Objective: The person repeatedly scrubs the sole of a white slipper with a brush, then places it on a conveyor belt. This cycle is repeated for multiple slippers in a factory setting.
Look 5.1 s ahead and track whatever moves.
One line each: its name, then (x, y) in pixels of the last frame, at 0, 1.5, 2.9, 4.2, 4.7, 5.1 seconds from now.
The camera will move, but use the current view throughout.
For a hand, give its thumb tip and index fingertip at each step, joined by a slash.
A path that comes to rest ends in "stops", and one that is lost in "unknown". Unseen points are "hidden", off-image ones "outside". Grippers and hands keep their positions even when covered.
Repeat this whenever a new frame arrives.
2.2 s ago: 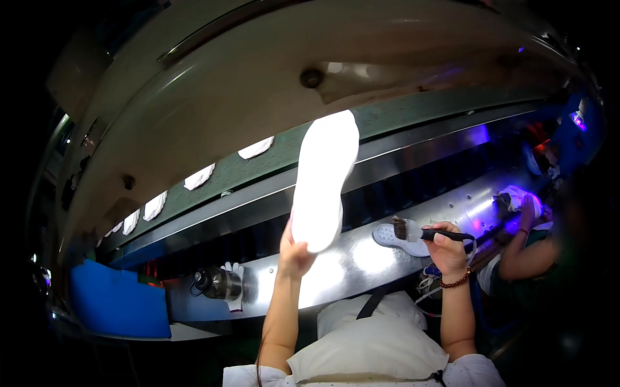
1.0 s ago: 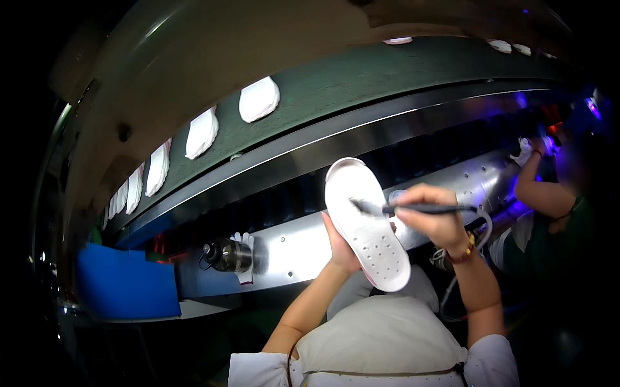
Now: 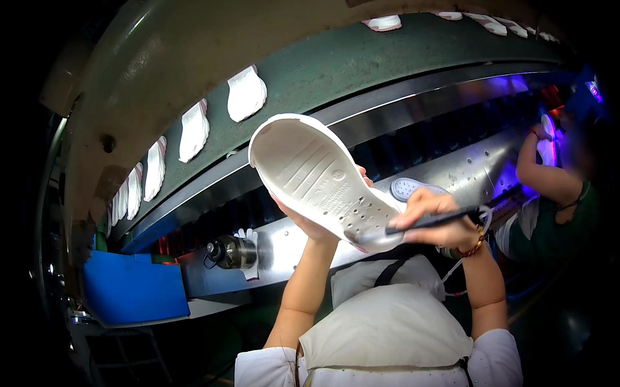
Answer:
black-handled brush: (417, 224) (432, 239) (410, 253) (420, 208) (452, 209) (458, 200)
white and pink slipper sole: (325, 186) (392, 211) (354, 184) (373, 129) (414, 182) (410, 193)
left hand: (270, 191)/(335, 152) (381, 208)/(397, 199) (310, 172)/(354, 153) (330, 170)/(361, 151) (382, 170)/(398, 181) (388, 179)/(392, 198)
right hand: (409, 237)/(404, 224) (426, 250)/(415, 242) (404, 247)/(401, 239) (417, 221)/(409, 208) (441, 229)/(429, 221) (455, 212)/(446, 207)

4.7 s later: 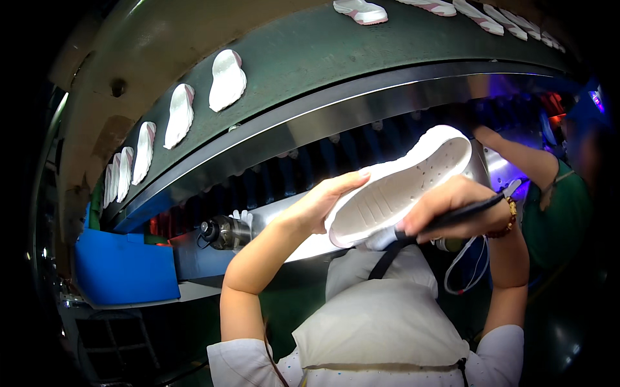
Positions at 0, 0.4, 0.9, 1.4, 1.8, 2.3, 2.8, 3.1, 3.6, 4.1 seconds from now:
black-handled brush: (436, 222) (444, 211) (431, 207) (422, 225) (476, 207) (487, 215) (480, 181) (493, 171) (446, 152) (431, 225)
white and pink slipper sole: (399, 189) (395, 199) (392, 193) (391, 184) (304, 59) stops
white and pink slipper sole: (360, 12) (360, 12) (360, 12) hidden hidden hidden (395, 68) (400, 107) (422, 181) (381, 188)
left hand: (367, 173)/(384, 183) (372, 182)/(377, 200) (355, 181)/(377, 192) (355, 173)/(375, 178) (277, 86)/(314, 66) (384, 41)/(369, 32) (332, 100)/(323, 88) (344, 173)/(368, 140) (372, 172)/(421, 160) (342, 182)/(380, 165)
right hand: (421, 241)/(410, 232) (439, 223)/(430, 217) (431, 217)/(424, 203) (421, 226)/(418, 217) (477, 210)/(477, 202) (490, 216)/(487, 210) (481, 179)/(476, 175) (491, 175)/(487, 163) (445, 153)/(441, 145) (423, 227)/(419, 217)

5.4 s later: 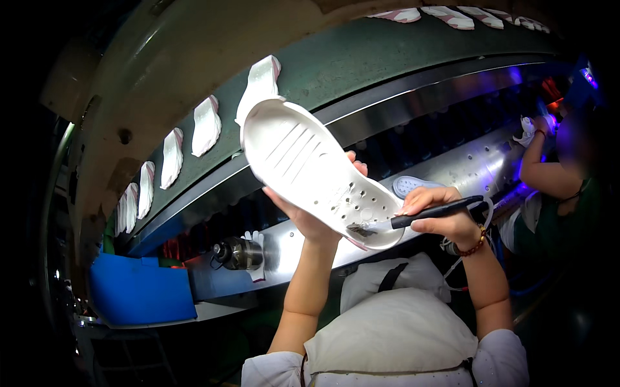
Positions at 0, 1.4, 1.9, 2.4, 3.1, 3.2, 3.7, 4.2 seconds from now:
black-handled brush: (415, 217) (438, 220) (442, 223) (421, 210) (433, 224) (423, 232) (407, 228) (432, 229)
white and pink slipper sole: (320, 176) (395, 211) (377, 207) (376, 209) (342, 192) (339, 187) (353, 154) (366, 140)
left hand: (266, 194)/(325, 145) (365, 200)/(387, 209) (323, 193)/(356, 194) (331, 184)/(376, 171) (291, 182)/(340, 152) (287, 180)/(337, 149) (307, 201)/(364, 163) (325, 185)/(357, 161)
right hand: (412, 230)/(409, 216) (432, 236)/(424, 228) (436, 236)/(431, 225) (413, 217)/(410, 207) (413, 243)/(410, 231) (413, 242)/(410, 231) (405, 238)/(401, 223) (418, 244)/(409, 233)

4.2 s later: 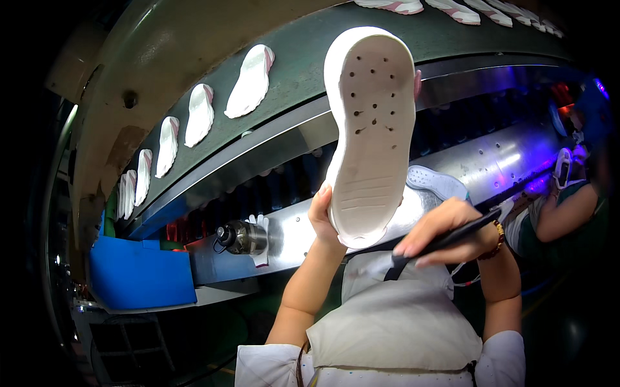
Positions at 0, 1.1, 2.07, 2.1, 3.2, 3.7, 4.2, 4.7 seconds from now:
black-handled brush: (434, 245) (463, 231) (472, 216) (482, 207) (488, 207) (487, 164) (456, 168) (407, 191)
white and pink slipper sole: (370, 137) (404, 214) (398, 159) (392, 143) hidden (315, 60) stops
white and pink slipper sole: (389, 5) (389, 5) hidden hidden hidden (412, 87) (429, 179) (393, 177)
left hand: (321, 184)/(359, 159) (378, 201)/(384, 212) (354, 164)/(383, 160) (347, 151)/(380, 144) (398, 52)/(389, 50) (389, 147)/(384, 122) (382, 173)/(429, 173) (358, 176)/(392, 166)
right hand: (417, 259)/(409, 247) (451, 238)/(442, 233) (470, 220)/(467, 212) (477, 212)/(473, 205) (488, 209)/(489, 203) (489, 168)/(487, 160) (460, 170)/(455, 161) (403, 191)/(401, 182)

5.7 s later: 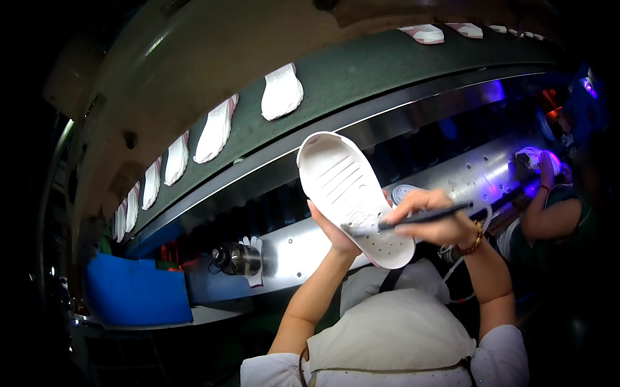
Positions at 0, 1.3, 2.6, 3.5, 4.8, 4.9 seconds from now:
black-handled brush: (407, 220) (419, 230) (449, 247) (424, 256) (436, 238) (436, 214)
white and pink slipper sole: (354, 199) (361, 158) (374, 207) (358, 198) (367, 148) (381, 147)
left hand: (305, 201)/(358, 172) (328, 192)/(363, 172) (337, 187)/(368, 189) (315, 189)/(366, 164) (336, 190)/(368, 165) (346, 184)/(372, 165)
right hand: (402, 234)/(395, 221) (411, 245)/(402, 234) (445, 251)/(442, 242) (417, 251)/(413, 242) (426, 241)/(417, 230) (430, 235)/(421, 224)

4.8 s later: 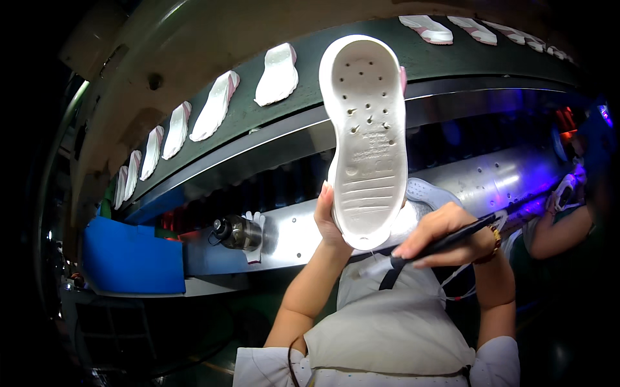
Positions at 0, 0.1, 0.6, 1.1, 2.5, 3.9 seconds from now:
black-handled brush: (426, 251) (430, 224) (446, 248) (466, 235) (476, 206) (449, 189)
white and pink slipper sole: (366, 142) (382, 144) (412, 200) (405, 212) (345, 61) (345, 61)
white and pink slipper sole: (426, 29) (426, 29) (426, 29) (426, 29) hidden (424, 177)
left hand: (327, 183)/(366, 160) (338, 178)/(371, 160) (393, 187)/(404, 197) (394, 197)/(393, 211) (335, 68)/(366, 71) (373, 188)/(411, 185)
right hand: (415, 252)/(407, 239) (420, 246)/(412, 233) (438, 259)/(429, 252) (455, 241)/(448, 233) (479, 208)/(478, 202) (455, 191)/(450, 180)

